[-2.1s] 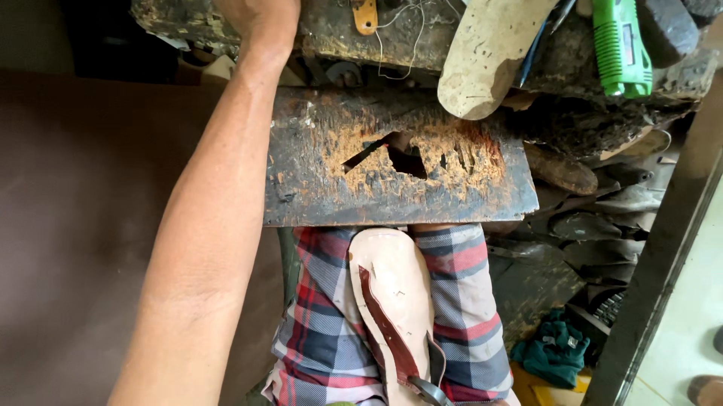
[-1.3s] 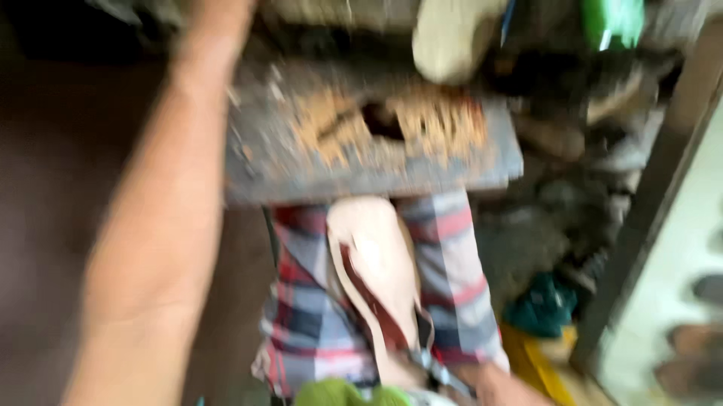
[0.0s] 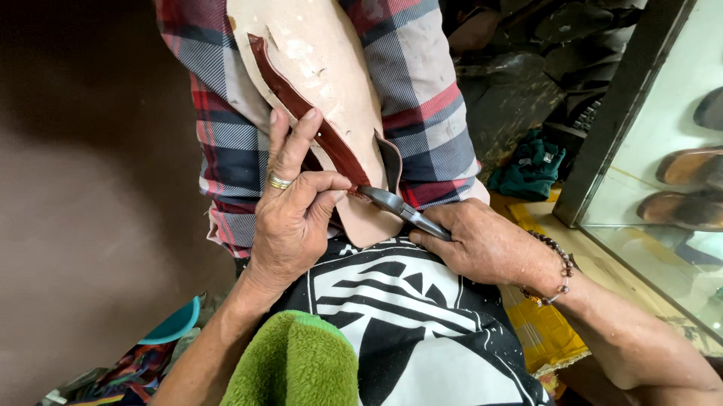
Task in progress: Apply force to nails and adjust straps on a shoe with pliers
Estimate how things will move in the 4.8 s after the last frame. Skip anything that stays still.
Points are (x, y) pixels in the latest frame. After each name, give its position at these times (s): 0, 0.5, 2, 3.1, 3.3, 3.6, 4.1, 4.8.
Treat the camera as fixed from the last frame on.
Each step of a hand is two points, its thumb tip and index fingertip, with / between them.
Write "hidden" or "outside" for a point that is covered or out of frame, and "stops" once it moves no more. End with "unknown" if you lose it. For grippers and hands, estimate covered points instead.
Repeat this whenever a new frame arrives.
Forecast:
red-strapped sandal on a shoe last: (316, 97) (316, 98) (330, 87) (333, 96) (338, 97) (338, 96) (340, 94) (338, 85)
metal lasting pliers: (407, 212) (407, 212) (377, 205) (429, 202) (432, 176) (414, 183) (422, 223) (428, 210)
left hand: (343, 182)/(348, 185) (342, 183)/(350, 183) (337, 190)/(352, 182) (343, 192)/(285, 139) (344, 208)/(324, 184) (345, 205)/(335, 181) (331, 215)/(343, 178) (331, 214)/(345, 174)
right hand: (413, 234)/(435, 246) (414, 232)/(431, 246) (389, 241)/(408, 247) (408, 253)/(450, 263) (419, 220)/(464, 240) (404, 220)/(434, 233) (401, 255)/(423, 255) (397, 251)/(413, 246)

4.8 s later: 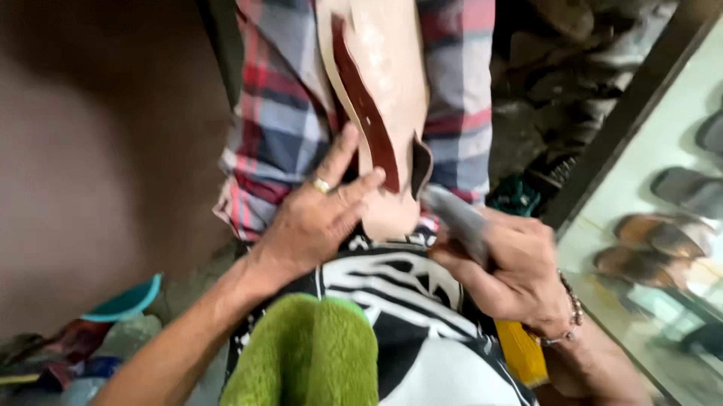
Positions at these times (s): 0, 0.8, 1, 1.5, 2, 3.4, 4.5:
red-strapped sandal on a shoe last: (375, 99) (373, 118) (372, 117) (376, 98) (373, 107) (367, 117) (371, 110)
metal lasting pliers: (459, 222) (427, 215) (536, 250) (578, 284) (416, 251) (405, 219) (396, 208)
left hand: (363, 212)/(382, 177) (359, 215)/(335, 152) (361, 216)/(336, 152) (361, 209)/(339, 144) (370, 192)/(372, 174) (318, 166)/(315, 114) (317, 169)/(308, 111)
right hand: (425, 256)/(438, 254) (411, 250)/(455, 270) (476, 276)/(472, 267) (480, 267)/(469, 249) (419, 268)/(450, 269) (407, 243)/(439, 261) (419, 243)/(429, 260)

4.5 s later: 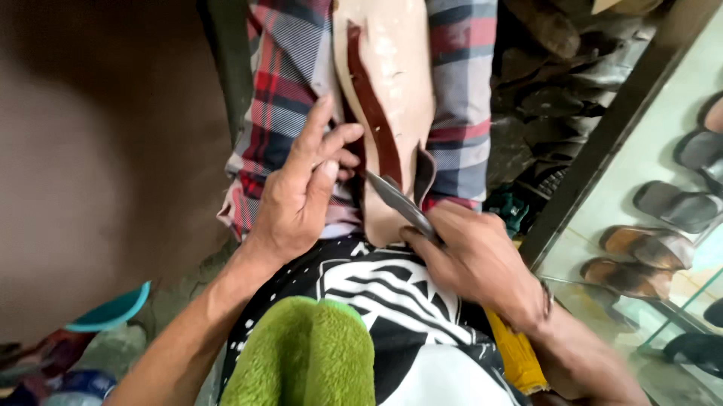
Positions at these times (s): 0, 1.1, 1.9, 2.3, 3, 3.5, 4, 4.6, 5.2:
red-strapped sandal on a shoe last: (384, 111) (449, 98) (487, 88) (493, 107) (482, 136) (491, 140) (491, 135) (458, 168) (509, 114)
metal lasting pliers: (403, 208) (502, 103) (613, 73) (668, 71) (659, 96) (646, 95) (634, 96) (610, 84) (612, 13)
left hand: (329, 167)/(322, 110) (430, 148)/(404, 57) (482, 80)/(468, 29) (538, 158)/(553, 54) (482, 204)/(507, 177) (482, 194)/(530, 133) (492, 203)/(525, 150) (440, 128)/(424, 163) (458, 140)/(470, 129)
right hand: (426, 242)/(434, 259) (434, 170)/(452, 156) (504, 137)/(564, 162) (680, 119)/(598, 142) (604, 145)/(614, 169) (587, 143)/(604, 166) (572, 142)/(595, 164) (560, 130)/(576, 138) outside

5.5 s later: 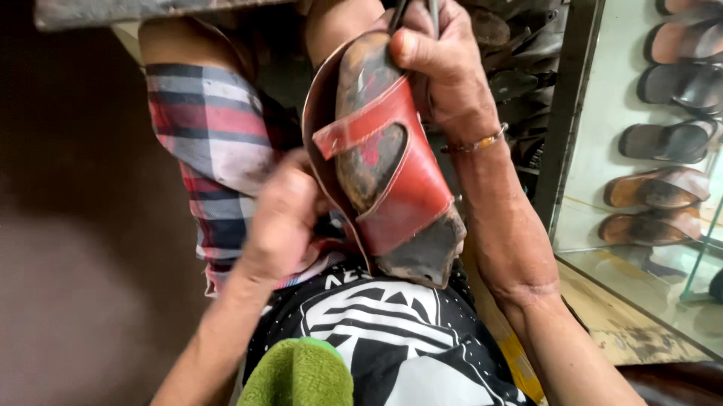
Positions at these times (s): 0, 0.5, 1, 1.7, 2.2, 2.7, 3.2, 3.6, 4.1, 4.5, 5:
red-strapped sandal on a shoe last: (382, 167) (327, 180) (252, 133) (258, 132) (244, 138) (240, 135) (231, 133) (237, 132) (249, 148) (225, 151) (223, 144)
metal lasting pliers: (413, 14) (345, 21) (473, 30) (317, 224) (309, 211) (307, 208) (302, 188) (301, 185) (303, 232) (306, 234) (304, 223)
left hand: (314, 181)/(333, 147) (283, 108)/(284, 95) (125, 154)/(148, 159) (152, 181)/(165, 155) (156, 180)/(159, 153) (152, 178)/(158, 153) (140, 174)/(155, 148) (134, 168)/(148, 141) (164, 204)/(163, 166) (190, 246)/(169, 183) (191, 222)/(205, 207)
right hand: (396, 38)/(395, 32) (289, 78)/(297, 48) (428, 97)/(424, 97) (320, 261)/(304, 252) (322, 255)/(343, 266) (320, 252)/(359, 248) (322, 216)/(356, 197) (321, 212)/(346, 197) (317, 262)/(346, 251) (310, 269)/(344, 250) (304, 270)/(328, 269)

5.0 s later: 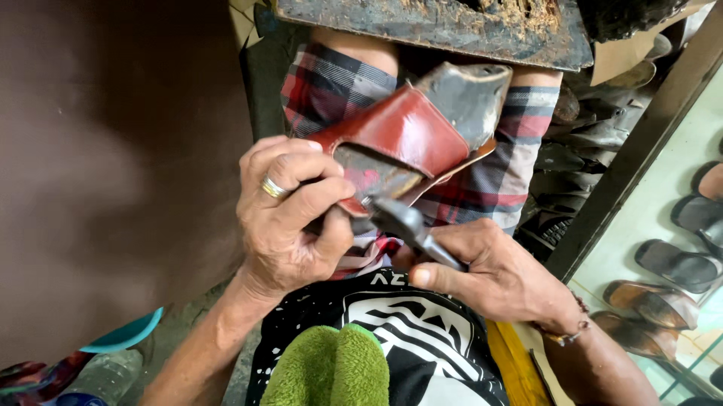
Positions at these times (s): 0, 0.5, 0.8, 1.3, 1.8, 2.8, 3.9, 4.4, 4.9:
red-strapped sandal on a shoe last: (401, 140) (402, 145) (409, 139) (423, 139) (421, 143) (410, 159) (409, 140) (405, 141) (411, 118)
metal lasting pliers: (416, 233) (440, 222) (443, 221) (445, 221) (507, 178) (479, 197) (520, 125) hidden hidden
left hand: (337, 197)/(356, 190) (331, 189)/(347, 185) (333, 190)/(349, 189) (394, 201)/(375, 145) (385, 208)/(387, 162) (391, 226)/(384, 177) (388, 206)/(378, 154) (390, 212)/(382, 164) (360, 173)/(370, 142)
right hand: (411, 280)/(415, 282) (439, 265)/(406, 269) (449, 269)/(426, 289) (440, 263)/(428, 284) (477, 229)/(459, 231) (477, 243)/(452, 246) (567, 189)/(524, 218) unknown

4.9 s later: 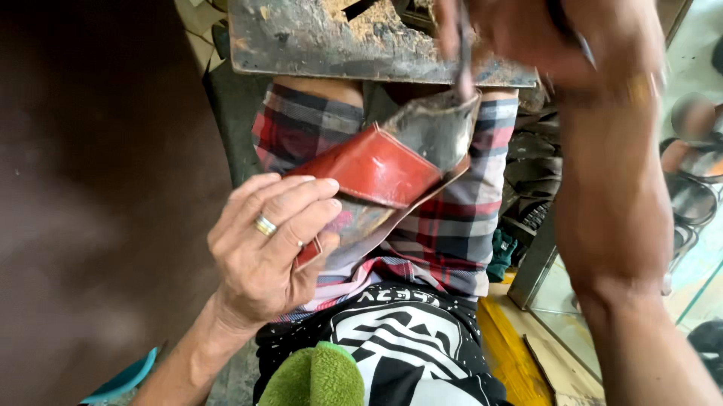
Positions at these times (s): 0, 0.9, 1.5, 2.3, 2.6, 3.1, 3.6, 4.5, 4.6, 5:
red-strapped sandal on a shoe last: (373, 175) (390, 167) (401, 168) (396, 170) (398, 187) (394, 188) (402, 193) (414, 234) stops
metal lasting pliers: hidden (431, 233) (434, 241) (416, 242) (419, 253) (410, 262) (407, 271) (488, 276) (488, 272) (487, 268)
left hand: (331, 236)/(338, 198) (337, 219)/(340, 200) (362, 221)/(359, 185) (344, 199)/(363, 160) (355, 209)/(356, 180) (346, 254)/(322, 196) (379, 248)/(387, 149) (393, 264)/(411, 229) stops

